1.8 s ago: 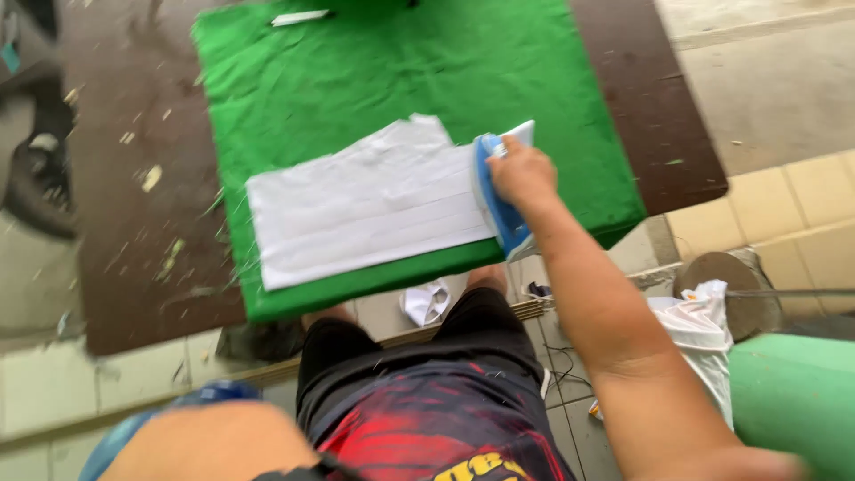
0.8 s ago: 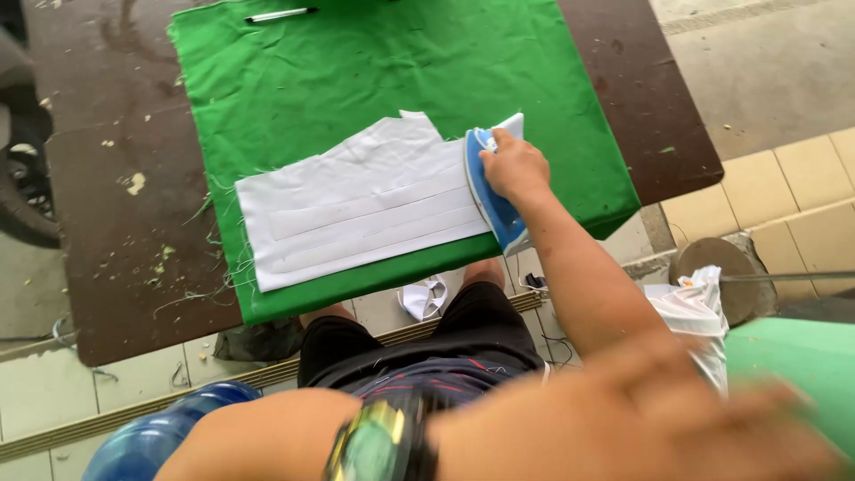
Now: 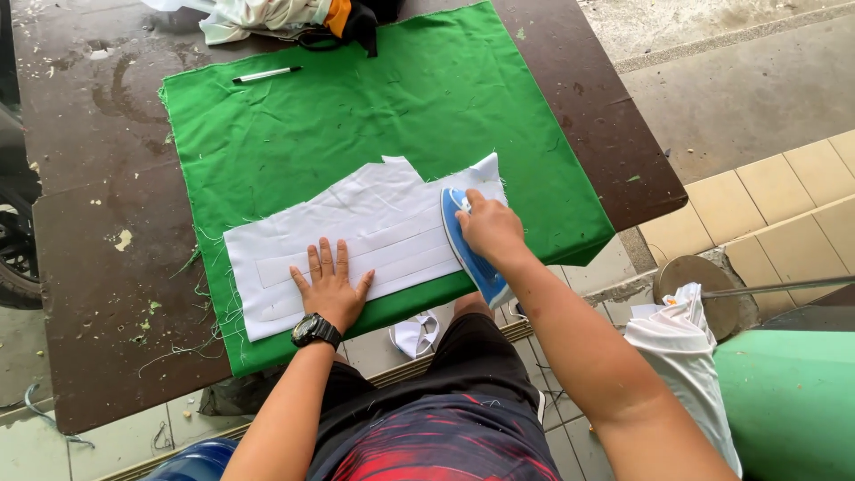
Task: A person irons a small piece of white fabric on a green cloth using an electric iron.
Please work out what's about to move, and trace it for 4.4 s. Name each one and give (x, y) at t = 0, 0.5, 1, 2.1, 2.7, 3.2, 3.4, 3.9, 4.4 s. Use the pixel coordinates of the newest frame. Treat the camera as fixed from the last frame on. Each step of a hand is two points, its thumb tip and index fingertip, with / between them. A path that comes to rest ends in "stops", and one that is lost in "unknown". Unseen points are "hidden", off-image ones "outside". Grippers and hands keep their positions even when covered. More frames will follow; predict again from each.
blue and white electric iron: (477, 243) (467, 223) (466, 222) (456, 209) (466, 242) (473, 223) (474, 232) (439, 250) (424, 243)
left hand: (373, 272)/(342, 244) (297, 287)/(258, 267) (251, 289)/(212, 280) (248, 284)/(211, 283) stops
right hand: (461, 214)/(470, 195) (449, 193)/(459, 176) (446, 189)/(458, 174) (441, 174)/(449, 166) (449, 214)/(460, 194) (455, 194)/(466, 176) (455, 207)/(466, 188) (422, 227)/(433, 205) (406, 218)/(417, 197)

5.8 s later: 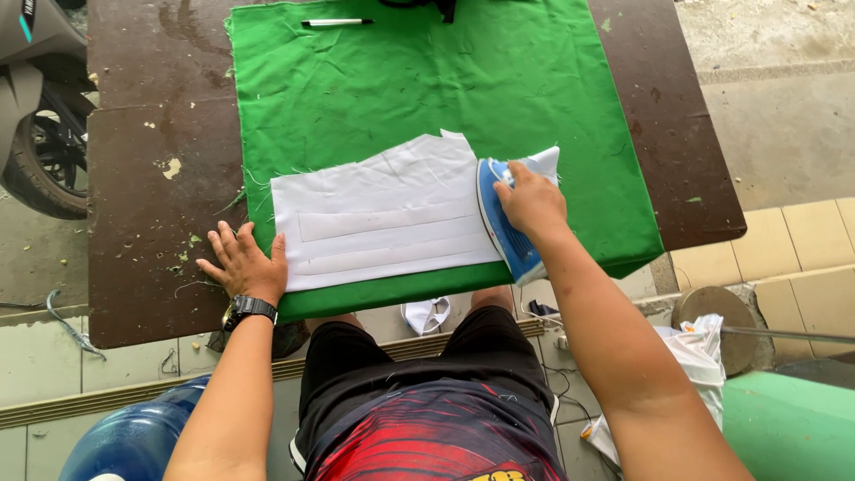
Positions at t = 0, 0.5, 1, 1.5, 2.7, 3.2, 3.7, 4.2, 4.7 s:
blue and white electric iron: (510, 218) (519, 240) (521, 208) (509, 237) (474, 236) (470, 220) (462, 253) (453, 219) (451, 261)
right hand: (499, 183)/(512, 166) (509, 210)/(520, 191) (508, 171)/(521, 156) (498, 205)/(513, 187) (459, 204)/(474, 185) (454, 188)/(468, 167) (445, 225)/(460, 204) (436, 187)/(448, 169) (436, 239)/(449, 216)

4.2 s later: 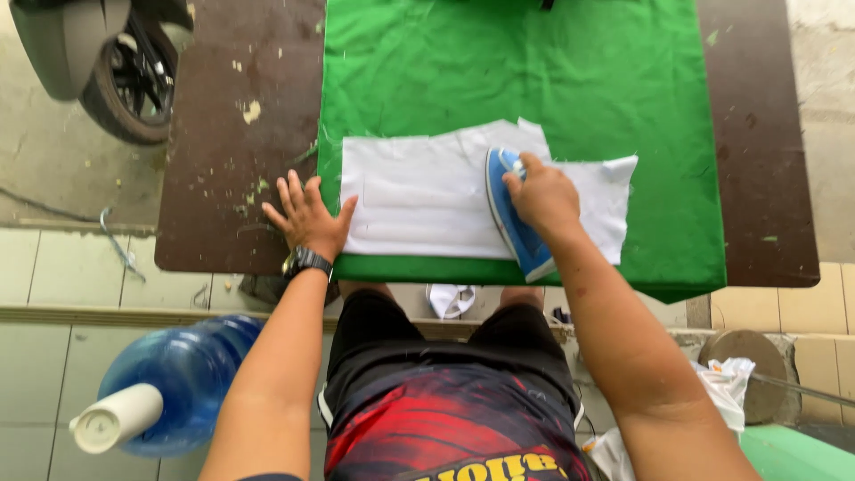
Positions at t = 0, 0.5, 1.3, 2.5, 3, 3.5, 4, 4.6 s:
blue and white electric iron: (520, 210) (513, 251) (573, 231) (495, 222) (535, 214) (444, 207) (396, 198) (455, 202)
left hand: (353, 200)/(317, 182) (352, 196)/(316, 181) (343, 200)/(315, 182) (354, 216)/(329, 184) (335, 226)/(307, 196) (338, 231)/(306, 197) (345, 234)/(305, 196) (344, 237)/(305, 196)
right hand: (511, 174)/(525, 158) (504, 226)/(519, 206) (560, 208)/(580, 191) (484, 212)/(490, 185) (518, 215)/(517, 185) (425, 217)/(424, 184) (374, 204)/(373, 173) (437, 206)/(438, 175)

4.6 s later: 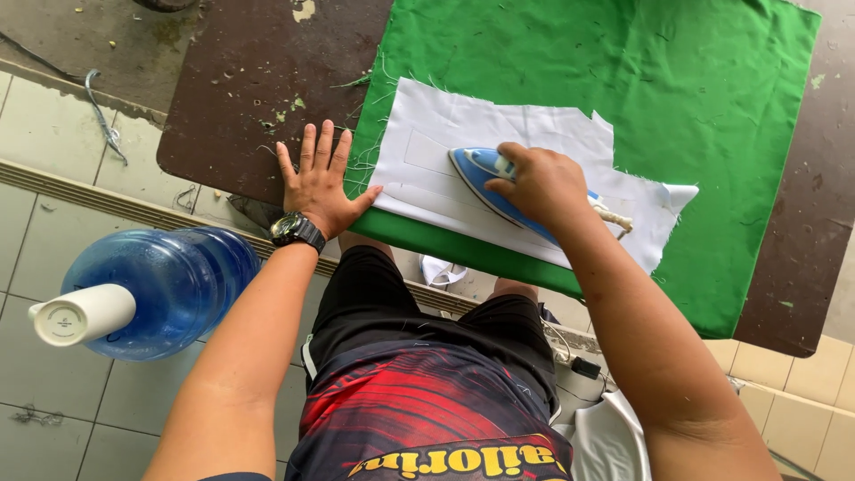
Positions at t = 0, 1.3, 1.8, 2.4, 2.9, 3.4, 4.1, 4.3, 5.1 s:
blue and white electric iron: (514, 188) (573, 234) (479, 205) (524, 241) (438, 201) (487, 223) (438, 203) (427, 197) (436, 204)
right hand: (494, 187)/(504, 153) (559, 223)/(574, 193) (455, 204)/(467, 172) (505, 241)/(516, 207) (414, 207)/(423, 174) (469, 228)/(476, 191) (414, 210)/(422, 172) (400, 204)/(408, 169) (407, 203)/(420, 174)

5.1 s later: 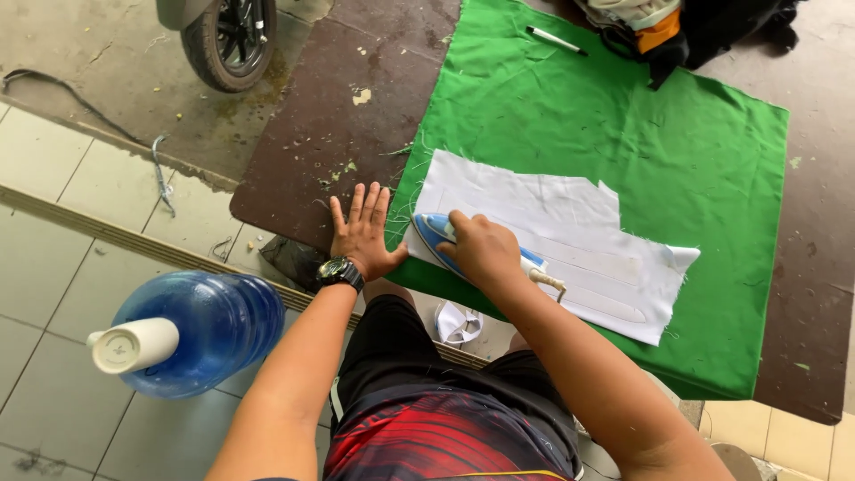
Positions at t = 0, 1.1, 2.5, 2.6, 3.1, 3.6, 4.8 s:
blue and white electric iron: (468, 250) (585, 298) (476, 255) (493, 264) (590, 305) (627, 321) (628, 314)
left hand: (403, 248)/(385, 190) (402, 246)/(389, 193) (394, 242)/(381, 192) (416, 255)/(409, 205) (499, 313)/(497, 263) (501, 315)/(498, 264) (487, 304)/(482, 269)
right hand: (442, 248)/(454, 224) (567, 301)/(574, 270) (445, 260)/(456, 235) (466, 270)/(475, 244) (567, 310)/(573, 280) (607, 323)/(613, 294) (606, 311)/(615, 285)

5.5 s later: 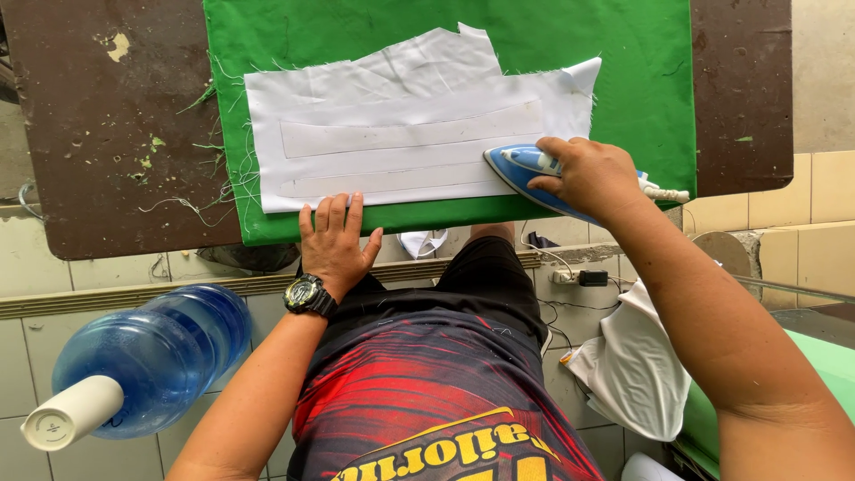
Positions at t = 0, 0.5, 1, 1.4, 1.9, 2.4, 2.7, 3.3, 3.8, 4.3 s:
blue and white electric iron: (560, 180) (604, 198) (612, 208) (615, 221) (618, 225) (628, 251) (641, 271) (573, 202) (552, 148) (532, 172)
left hand: (380, 229)/(358, 195) (380, 229)/(358, 194) (380, 233)/(357, 196) (379, 219)/(354, 190) (466, 191)/(466, 165) (485, 190)/(484, 165) (460, 182)/(453, 170) (465, 164)/(448, 117) (453, 170)/(431, 121) (428, 158)/(415, 126)
right hand: (535, 183)/(540, 146) (584, 193)/(594, 159) (591, 201)/(608, 166) (597, 208)/(619, 178) (600, 211)/(626, 183) (610, 233)/(632, 218) (632, 259)/(650, 240) (571, 180)/(583, 151) (542, 106)/(562, 87) (523, 139)/(542, 115)

